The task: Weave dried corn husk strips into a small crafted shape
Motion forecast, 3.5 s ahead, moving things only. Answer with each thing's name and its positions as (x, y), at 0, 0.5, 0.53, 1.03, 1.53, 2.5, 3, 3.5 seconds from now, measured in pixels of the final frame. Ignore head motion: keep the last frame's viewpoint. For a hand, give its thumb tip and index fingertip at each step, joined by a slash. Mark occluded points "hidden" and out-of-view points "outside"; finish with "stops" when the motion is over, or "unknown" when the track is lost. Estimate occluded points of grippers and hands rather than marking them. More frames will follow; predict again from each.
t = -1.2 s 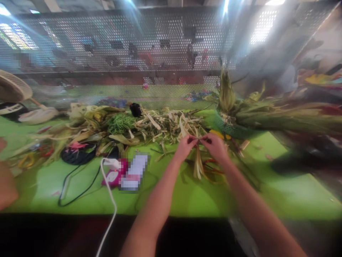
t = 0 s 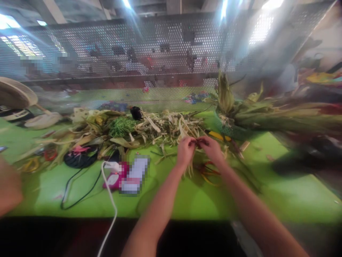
woven corn husk piece: (192, 145) (195, 148) (195, 148) (195, 148) (191, 145) (184, 137) stops
large green fiber bundle: (122, 127) (122, 127) (122, 127) (122, 127) (122, 127) (122, 127) (123, 106) (125, 59)
left hand: (193, 143)/(197, 142) (196, 142)/(197, 142) (196, 142)/(197, 142) (196, 141)/(195, 141) (193, 139)/(192, 140) (145, 119)/(140, 112) (112, 111)/(111, 109) (89, 16)/(98, 27)

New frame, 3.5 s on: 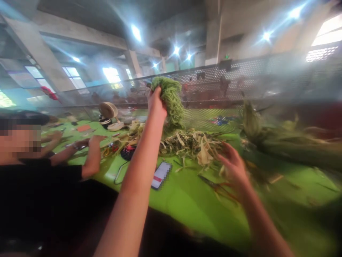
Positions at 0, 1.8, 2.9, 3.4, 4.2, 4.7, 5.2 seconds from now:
large green fiber bundle: (170, 99) (223, 143) (213, 153) (217, 162) (215, 167) (215, 167) (213, 165)
orange-handled scissors: (218, 188) (218, 188) (218, 188) (218, 188) (218, 188) (224, 193) (225, 194)
left hand: (159, 84)/(160, 85) (183, 159)/(180, 161) (191, 150)/(196, 147) (198, 155)/(201, 154) (205, 159)/(205, 159) (204, 146)/(202, 152) (202, 144)/(201, 151)

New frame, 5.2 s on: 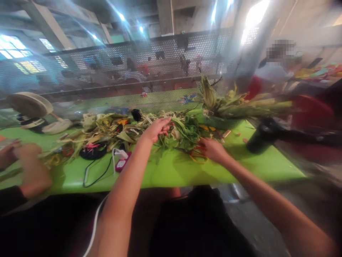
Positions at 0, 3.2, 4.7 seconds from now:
large green fiber bundle: (184, 133) (179, 138) (195, 111)
left hand: (172, 118)/(173, 125) (147, 106)/(143, 110) (153, 110)/(152, 114)
right hand: (200, 149)/(199, 145) (234, 94)/(233, 95) (250, 98)/(253, 92)

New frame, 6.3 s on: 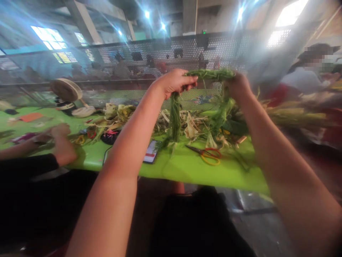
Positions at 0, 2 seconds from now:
large green fiber bundle: (208, 76) (238, 101)
left hand: (198, 79)/(194, 86) (182, 144)/(183, 140)
right hand: (223, 83)/(222, 83) (254, 68)/(258, 68)

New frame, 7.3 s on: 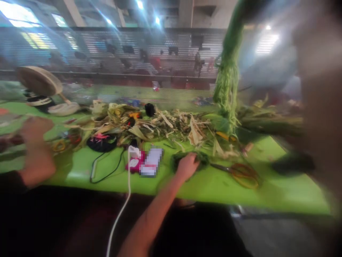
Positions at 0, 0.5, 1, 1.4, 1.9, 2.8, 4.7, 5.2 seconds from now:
small green fiber bundle: (190, 159) (188, 160) (187, 161) (192, 165) (198, 165) (232, 114) (189, 92) (201, 107)

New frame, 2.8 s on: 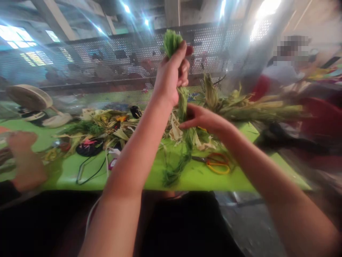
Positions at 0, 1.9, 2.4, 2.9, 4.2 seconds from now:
woven corn husk piece: (175, 131) (175, 131) (175, 131) (175, 131) (178, 124)
small green fiber bundle: (182, 107) (164, 90) (182, 103) (186, 114) (190, 115)
left hand: (177, 43)/(191, 54) (163, 131)/(161, 127) (165, 132)/(166, 131) (170, 132)/(171, 130) (182, 132)/(184, 136)

